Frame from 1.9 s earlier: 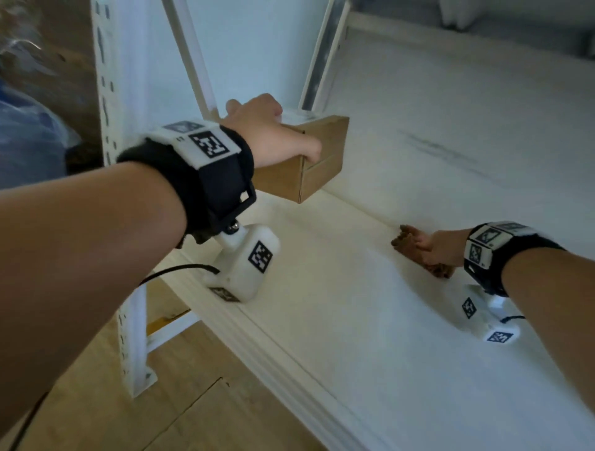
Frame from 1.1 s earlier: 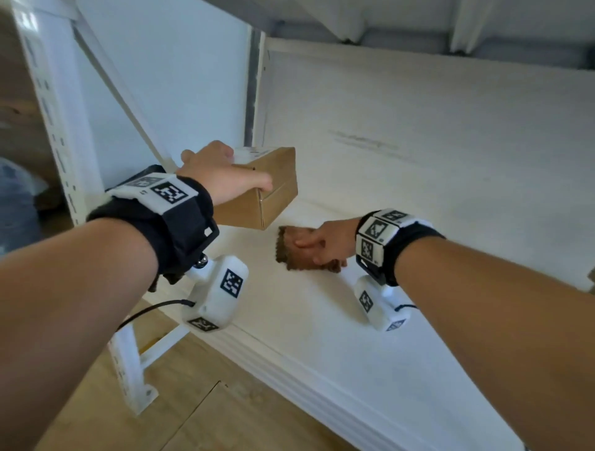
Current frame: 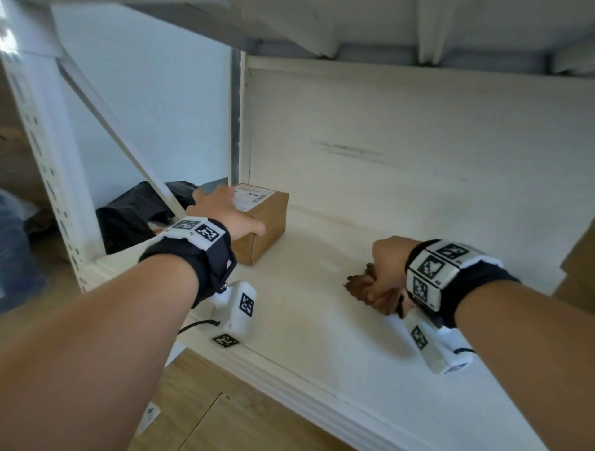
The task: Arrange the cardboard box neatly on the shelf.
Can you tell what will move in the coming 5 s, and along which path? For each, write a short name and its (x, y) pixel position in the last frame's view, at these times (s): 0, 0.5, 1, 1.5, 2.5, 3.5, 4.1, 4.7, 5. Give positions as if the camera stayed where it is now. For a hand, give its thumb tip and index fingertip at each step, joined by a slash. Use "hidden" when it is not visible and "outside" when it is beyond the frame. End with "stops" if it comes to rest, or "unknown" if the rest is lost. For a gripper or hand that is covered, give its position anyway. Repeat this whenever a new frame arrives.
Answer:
small cardboard box with white label: (253, 221) (254, 220) (238, 217) (247, 219) stops
brown rag: (372, 291) (374, 293) (379, 335) (504, 411) outside hidden hidden outside outside
small cardboard box with white label: (584, 260) (584, 260) (584, 260) (584, 260) outside (388, 249) (372, 255) stops
left hand: (267, 233)/(234, 197) (266, 232)/(228, 189) (286, 217)/(284, 196) (450, 381)/(455, 365) outside (406, 219)/(379, 232) (356, 238)/(351, 247) (443, 302)/(463, 317) (434, 332)/(450, 340)
right hand: (365, 300)/(390, 282) (367, 302)/(393, 284) (385, 350)/(397, 330) (536, 435)/(509, 405) outside (468, 242)/(461, 270) (430, 268)/(429, 289) outside outside/(467, 420)

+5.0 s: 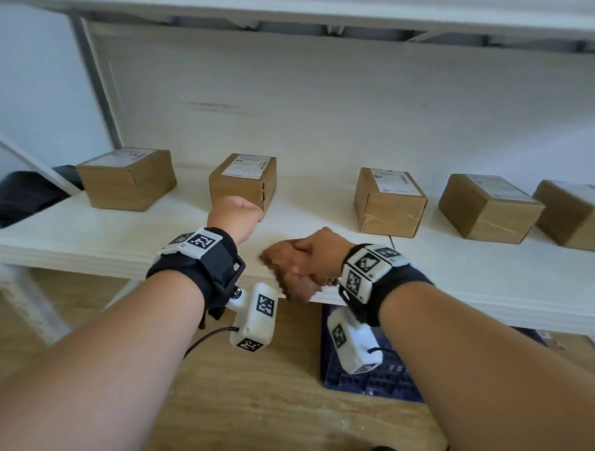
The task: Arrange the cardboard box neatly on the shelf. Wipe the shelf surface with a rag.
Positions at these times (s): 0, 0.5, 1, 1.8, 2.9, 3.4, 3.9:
brown rag: (290, 269) (291, 271) (377, 273) (441, 287) (486, 275) (519, 279) (419, 266)
left hand: (258, 212)/(265, 213) (274, 222)/(281, 224) (336, 228)/(340, 231) (414, 248)/(420, 252) (452, 247)/(462, 251) (435, 244)/(441, 248) (395, 240)/(407, 246)
right hand: (290, 267)/(292, 260) (290, 268)/(291, 247) (372, 253)/(376, 257) (441, 274)/(431, 268) (487, 265)/(476, 260) (541, 279)/(496, 253) (419, 257)/(412, 255)

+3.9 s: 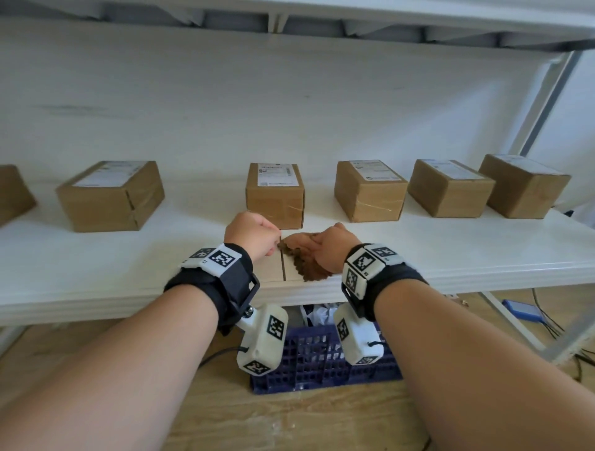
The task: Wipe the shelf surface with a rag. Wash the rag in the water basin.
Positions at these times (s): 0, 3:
brown rag: (303, 256) (507, 448)
left hand: (272, 233)/(282, 238) (461, 384)/(463, 383)
right hand: (302, 247)/(300, 245) (486, 424)/outside

